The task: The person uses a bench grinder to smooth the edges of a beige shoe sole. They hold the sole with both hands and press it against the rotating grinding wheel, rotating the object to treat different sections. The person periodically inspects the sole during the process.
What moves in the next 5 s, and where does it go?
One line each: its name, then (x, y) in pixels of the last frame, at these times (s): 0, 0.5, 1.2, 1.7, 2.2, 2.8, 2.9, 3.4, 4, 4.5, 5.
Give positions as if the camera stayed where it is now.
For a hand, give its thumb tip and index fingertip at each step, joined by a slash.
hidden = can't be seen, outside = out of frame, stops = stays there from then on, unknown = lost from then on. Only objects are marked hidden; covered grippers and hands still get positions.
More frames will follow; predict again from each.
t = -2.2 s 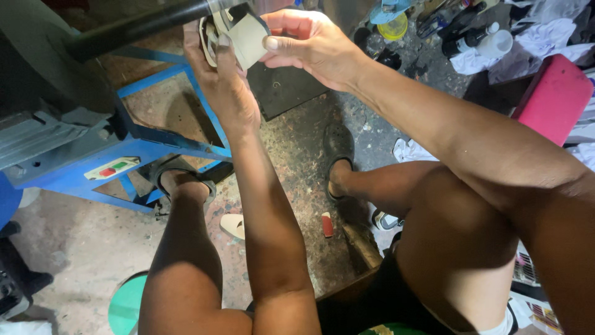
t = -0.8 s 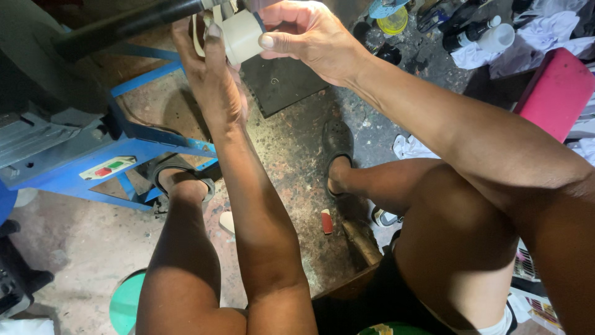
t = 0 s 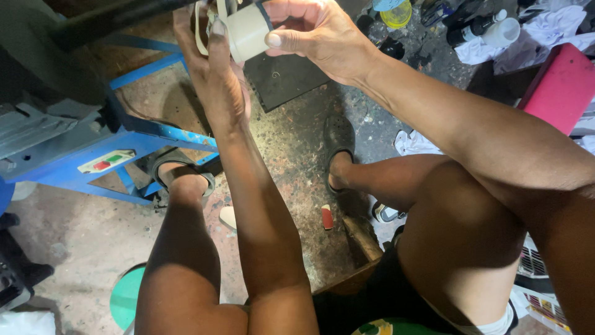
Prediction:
beige block-heel slingback shoe: (239, 30) (233, 26) (236, 27) (238, 30) (236, 39) (245, 37) (245, 38) (245, 37) (233, 28) (230, 19) (231, 21)
left hand: (222, 30)/(194, 3) (210, 22)/outside (213, 26)/outside (217, 31)/(190, 3) (237, 51)/(186, 9) (253, 61)/(202, 11) (254, 60)/(202, 10) (245, 47)/(200, 12) (205, 20)/(201, 10) (195, 14)/(201, 7) (200, 16)/(206, 6)
right hand: (272, 40)/(259, 17) (264, 32)/(251, 14) (267, 35)/(254, 10) (269, 40)/(255, 18) (283, 43)/(264, 25) (282, 30)/(270, 35) (281, 31)/(271, 36) (279, 30)/(268, 36) (262, 36)/(247, 19) (259, 26)/(249, 18) (262, 30)/(251, 19)

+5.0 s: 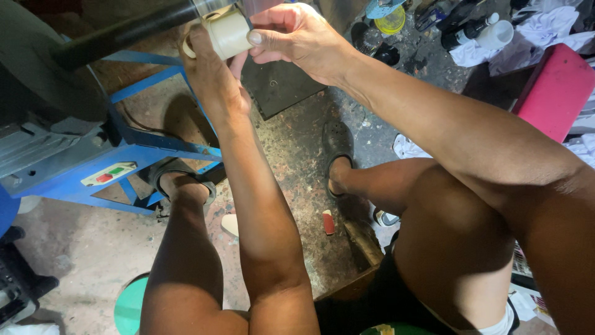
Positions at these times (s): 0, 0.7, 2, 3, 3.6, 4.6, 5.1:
beige block-heel slingback shoe: (225, 33) (229, 36) (240, 46) (236, 45) (223, 29) (226, 24) (229, 28)
left hand: (194, 29)/(201, 18) (199, 30)/(203, 17) (241, 61)/(196, 25) (222, 49)/(188, 26) (191, 27)/(199, 20) (194, 17)/(208, 13) (198, 25)/(208, 15)
right hand: (254, 40)/(243, 30) (259, 45)/(247, 29) (281, 36)/(266, 35) (273, 54)/(251, 38) (251, 38)/(242, 31) (255, 25)/(247, 18) (260, 32)/(247, 15)

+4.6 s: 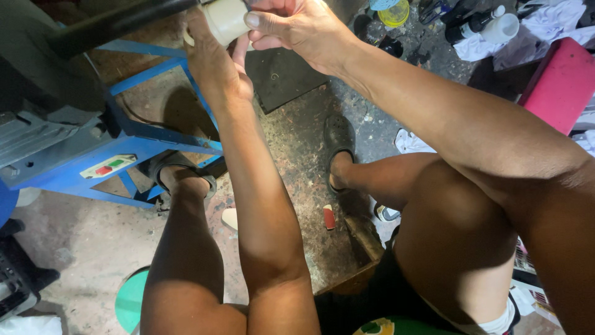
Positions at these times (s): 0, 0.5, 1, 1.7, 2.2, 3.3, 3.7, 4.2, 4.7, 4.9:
beige block-heel slingback shoe: (223, 20) (226, 23) (229, 28) (233, 28) (232, 28) (232, 36) (232, 33) (240, 33) (246, 46) (243, 50)
left hand: (190, 12)/(205, 8) (194, 20)/(205, 10) (200, 22)/(206, 9) (206, 24)/(210, 9) (201, 22)/(203, 3) (217, 37)/(195, 17) (213, 27)/(194, 10) (225, 34)/(195, 10) (218, 46)/(221, 24) (214, 46)/(226, 33)
right hand: (253, 20)/(245, 13) (258, 27)/(245, 10) (263, 35)/(250, 14) (263, 38)/(253, 18) (263, 38)/(250, 14) (266, 34)/(253, 24) (264, 26)/(253, 18) (276, 32)/(263, 20) (275, 62)/(258, 39) (272, 54)/(256, 40)

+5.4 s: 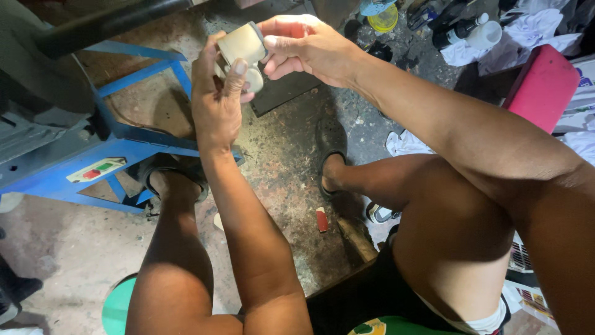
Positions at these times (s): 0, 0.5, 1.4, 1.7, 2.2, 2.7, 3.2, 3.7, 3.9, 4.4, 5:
left hand: (239, 62)/(219, 34) (220, 43)/(219, 37) (210, 32)/(226, 38) (211, 34)/(226, 37) (212, 35)/(227, 38) (221, 40)/(224, 30) (226, 48)/(223, 28) (246, 61)/(219, 35) (262, 65)/(226, 35) (232, 50)/(214, 32) (210, 30)/(226, 37)
right hand: (267, 43)/(250, 35) (252, 39)/(236, 23) (250, 30)/(240, 21) (252, 31)/(241, 20) (253, 31)/(239, 18) (259, 35)/(243, 18) (262, 38)/(245, 17) (274, 31)/(253, 16) (272, 26)/(255, 21) (260, 44)/(242, 18) (248, 28)/(239, 23)

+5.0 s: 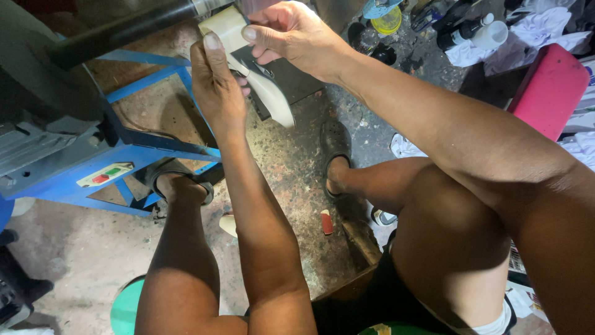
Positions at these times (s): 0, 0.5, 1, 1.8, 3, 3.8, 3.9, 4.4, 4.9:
beige block-heel slingback shoe: (247, 67) (246, 66) (248, 65) (247, 67) (249, 64) (246, 60) (247, 62) (245, 72) (259, 90)
left hand: (210, 39)/(227, 44) (212, 43)/(226, 39) (215, 45)/(226, 38) (215, 42)/(227, 38) (227, 62)/(219, 34) (268, 81)/(234, 49) (268, 83)/(234, 49) (231, 68)/(221, 51) (223, 58)/(226, 55)
right hand: (247, 35)/(239, 31) (251, 37)/(242, 24) (254, 38)/(247, 20) (254, 37)/(245, 18) (263, 52)/(250, 22) (273, 47)/(255, 34) (272, 49)/(253, 36) (261, 68)/(239, 35) (254, 59)/(239, 36)

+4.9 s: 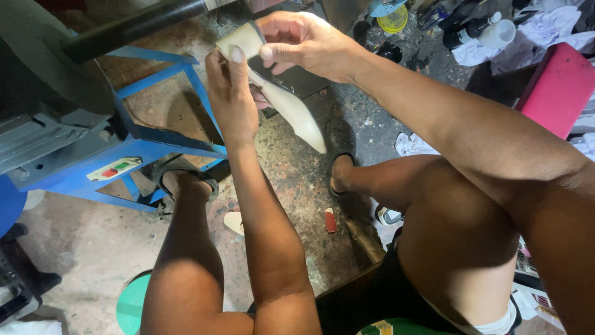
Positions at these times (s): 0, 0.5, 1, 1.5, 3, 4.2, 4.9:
beige block-heel slingback shoe: (267, 86) (265, 70) (264, 64) (268, 72) (270, 95) (265, 74) (276, 88)
left hand: (233, 53)/(234, 50) (204, 26)/(228, 38) (202, 19)/(225, 26) (208, 26)/(228, 26) (228, 58)/(218, 48) (209, 28)/(230, 30) (221, 40)/(235, 30)
right hand: (263, 55)/(248, 32) (249, 34)/(242, 29) (249, 23)/(246, 27) (256, 28)/(247, 17) (271, 50)/(251, 33) (258, 29)/(252, 21) (267, 39)/(257, 16)

